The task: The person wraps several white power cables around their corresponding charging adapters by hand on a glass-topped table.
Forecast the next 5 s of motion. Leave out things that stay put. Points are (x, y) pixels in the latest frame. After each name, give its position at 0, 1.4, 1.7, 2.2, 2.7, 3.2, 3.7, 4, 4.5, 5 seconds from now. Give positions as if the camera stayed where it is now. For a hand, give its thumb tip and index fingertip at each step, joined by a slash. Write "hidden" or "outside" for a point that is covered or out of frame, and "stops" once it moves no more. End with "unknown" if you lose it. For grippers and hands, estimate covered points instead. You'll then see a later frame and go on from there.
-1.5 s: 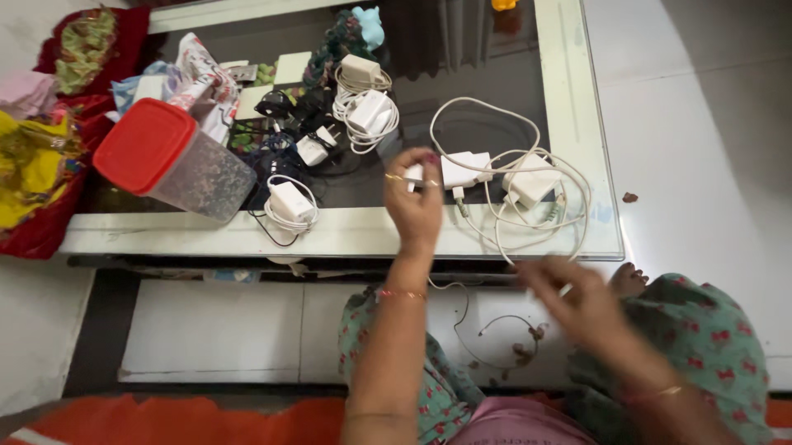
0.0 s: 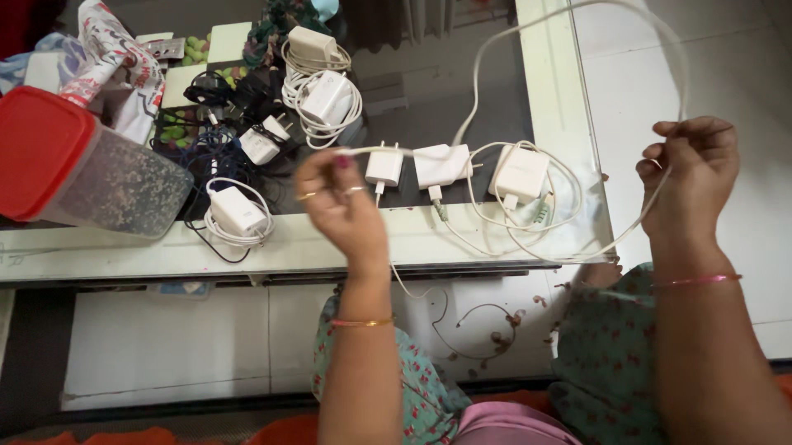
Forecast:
large white charger with cable: (520, 173) (520, 173) (520, 173) (520, 173) (520, 173) (512, 167) (506, 173) (500, 166) (583, 156) (618, 250)
left hand: (343, 161)/(334, 153) (460, 213)/(458, 184) (469, 219)/(468, 196) (465, 220)/(468, 199) stops
right hand: (674, 134)/(688, 127) (679, 145)/(706, 132) (643, 160)/(675, 131) (524, 197)/(525, 181) (562, 179)/(567, 157) (504, 199)/(508, 150) (496, 202)/(519, 156) (485, 202)/(515, 149) (559, 191)/(606, 151) (760, 323)/outside

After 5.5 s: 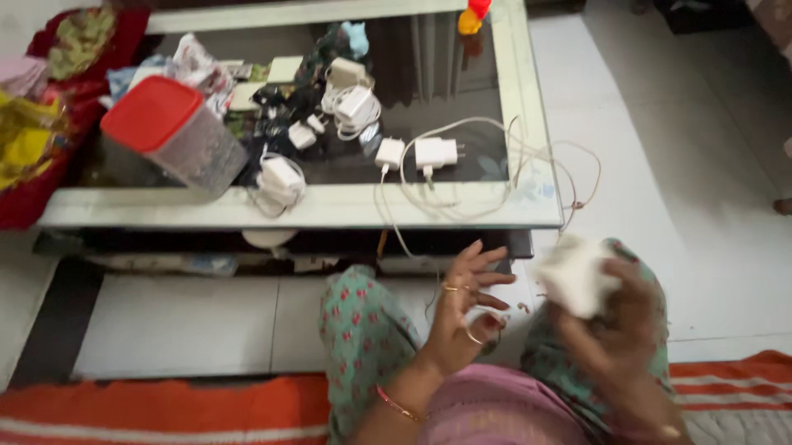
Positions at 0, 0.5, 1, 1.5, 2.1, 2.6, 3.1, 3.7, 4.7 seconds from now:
large white charger with cable: (577, 274) (392, 287) (244, 340) (223, 361) (368, 298) (366, 291) (371, 288) (384, 296) (408, 302)
medium white charger with cable: (436, 152) (436, 152) (436, 152) (436, 152) (436, 152) (435, 161) (464, 173) (464, 83) (453, 99)
left hand: (499, 321)/(476, 249) (405, 292)/(375, 268) (246, 353)/(223, 312) (224, 380)/(196, 333) (378, 298)/(360, 276) (376, 288)/(359, 275) (379, 286)/(364, 272) (392, 298)/(374, 278) (415, 301)/(400, 279)
right hand: (560, 307)/(604, 267) (483, 347)/(484, 332) (521, 312)/(514, 305) (576, 285)/(561, 263) (476, 262)/(514, 207) (444, 183)/(458, 161) (486, 166)/(494, 153) (474, 87)/(493, 78) (566, 187)/(576, 182)

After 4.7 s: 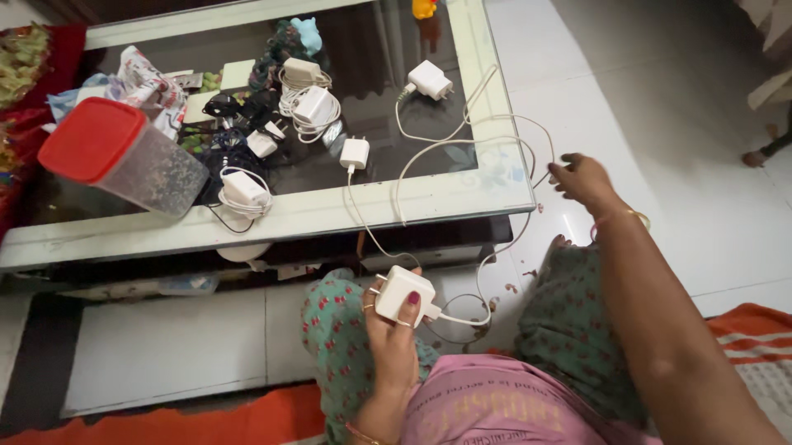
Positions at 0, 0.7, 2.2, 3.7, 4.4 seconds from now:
large white charger with cable: (405, 297) (417, 306) (353, 299) (467, 388) (389, 308)
left hand: (412, 296)/(394, 274) (427, 307)/(404, 285) (364, 299)/(347, 279) (469, 408)/(477, 349) (405, 320)/(371, 294)
right hand: (552, 167)/(561, 160) (669, 127)/(658, 122) (634, 302)/(665, 306) (487, 373)/(484, 357) (440, 384)/(433, 373)

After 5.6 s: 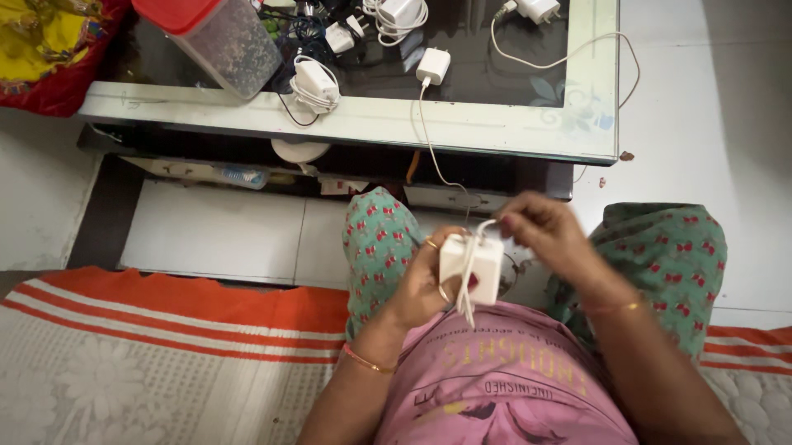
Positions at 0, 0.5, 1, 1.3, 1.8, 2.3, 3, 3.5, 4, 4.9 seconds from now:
large white charger with cable: (470, 268) (433, 227) (485, 292) (477, 268) (433, 229) (478, 285) (472, 273) (480, 290) (470, 278) (466, 276)
left hand: (467, 279)/(466, 236) (446, 240)/(418, 212) (481, 306)/(487, 264) (482, 285)/(471, 241) (444, 242)/(413, 212) (477, 296)/(482, 261) (464, 273)/(477, 246) (465, 273)/(482, 249) (456, 264)/(470, 244) (457, 263)/(463, 244)
right hand: (505, 222)/(499, 222) (464, 302)/(457, 294) (511, 267)/(517, 261) (505, 240)/(496, 239) (459, 296)/(449, 277) (503, 322)/(511, 306) (501, 259)/(499, 251) (503, 262)/(498, 259) (501, 260)/(489, 254) (492, 261)/(483, 258)

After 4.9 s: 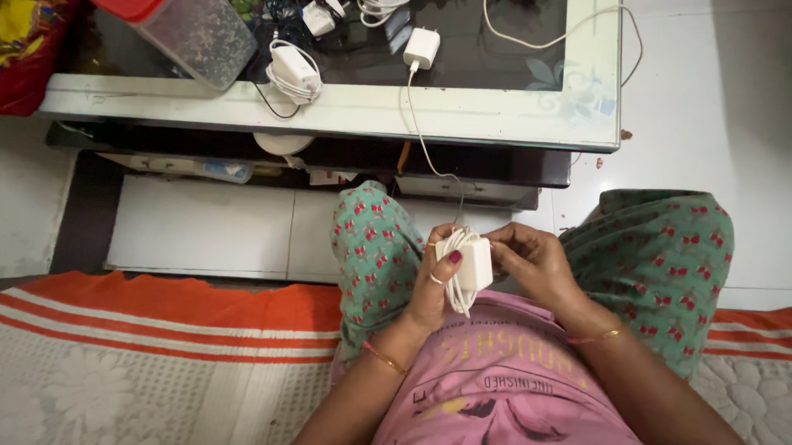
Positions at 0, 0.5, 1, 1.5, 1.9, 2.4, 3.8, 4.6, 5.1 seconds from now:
large white charger with cable: (465, 265) (471, 270) (472, 263) (457, 249) (461, 247) (504, 226) outside outside outside
small white charger with cable: (422, 48) (422, 48) (422, 48) (422, 48) (422, 48) (422, 48) (422, 48) (437, 127) (446, 173)
left hand: (455, 254)/(462, 231) (472, 268)/(477, 237) (470, 256)/(470, 232) (459, 240)/(451, 220) (468, 240)/(454, 218) (475, 230)/(481, 204) (451, 170)/(451, 165) (435, 166)/(441, 147) (441, 185)/(444, 165)
right hand: (492, 247)/(483, 243) (492, 257)/(485, 247) (489, 251)/(482, 244) (478, 270)/(468, 225) (462, 290)/(474, 212) (499, 248)/(514, 194) outside (468, 199)/(453, 159) (478, 240)/(476, 220)

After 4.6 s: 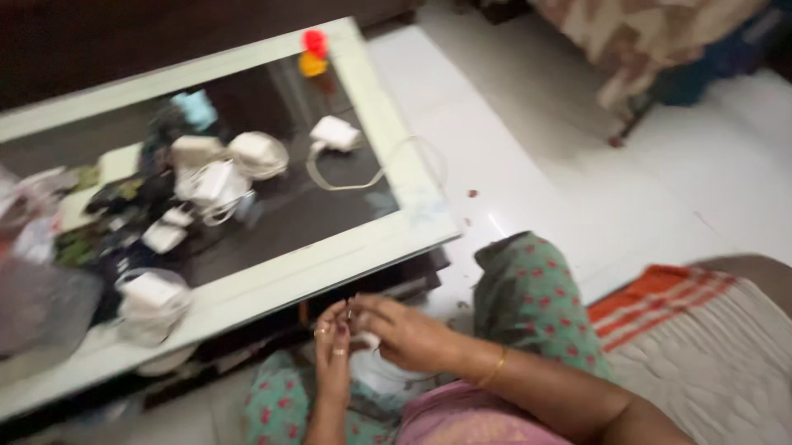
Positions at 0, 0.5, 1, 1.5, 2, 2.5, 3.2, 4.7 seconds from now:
small white charger with cable: (327, 289) (349, 328) (323, 329) (408, 361) (409, 360) (408, 359) (402, 361) (432, 376)
left hand: (342, 327)/(340, 307) (356, 340)/(350, 321) (321, 329)/(320, 313) (395, 351)/(407, 344) (393, 354)/(406, 346) (393, 352)/(410, 345) (396, 351)/(388, 349) (418, 359)/(424, 360)
right hand: (382, 344)/(351, 319) (411, 374)/(401, 355) (404, 409)/(405, 400) (420, 335)/(420, 329) (421, 331)/(418, 330) (425, 328)/(423, 328) (424, 406)/(417, 397) (424, 336)/(430, 338)

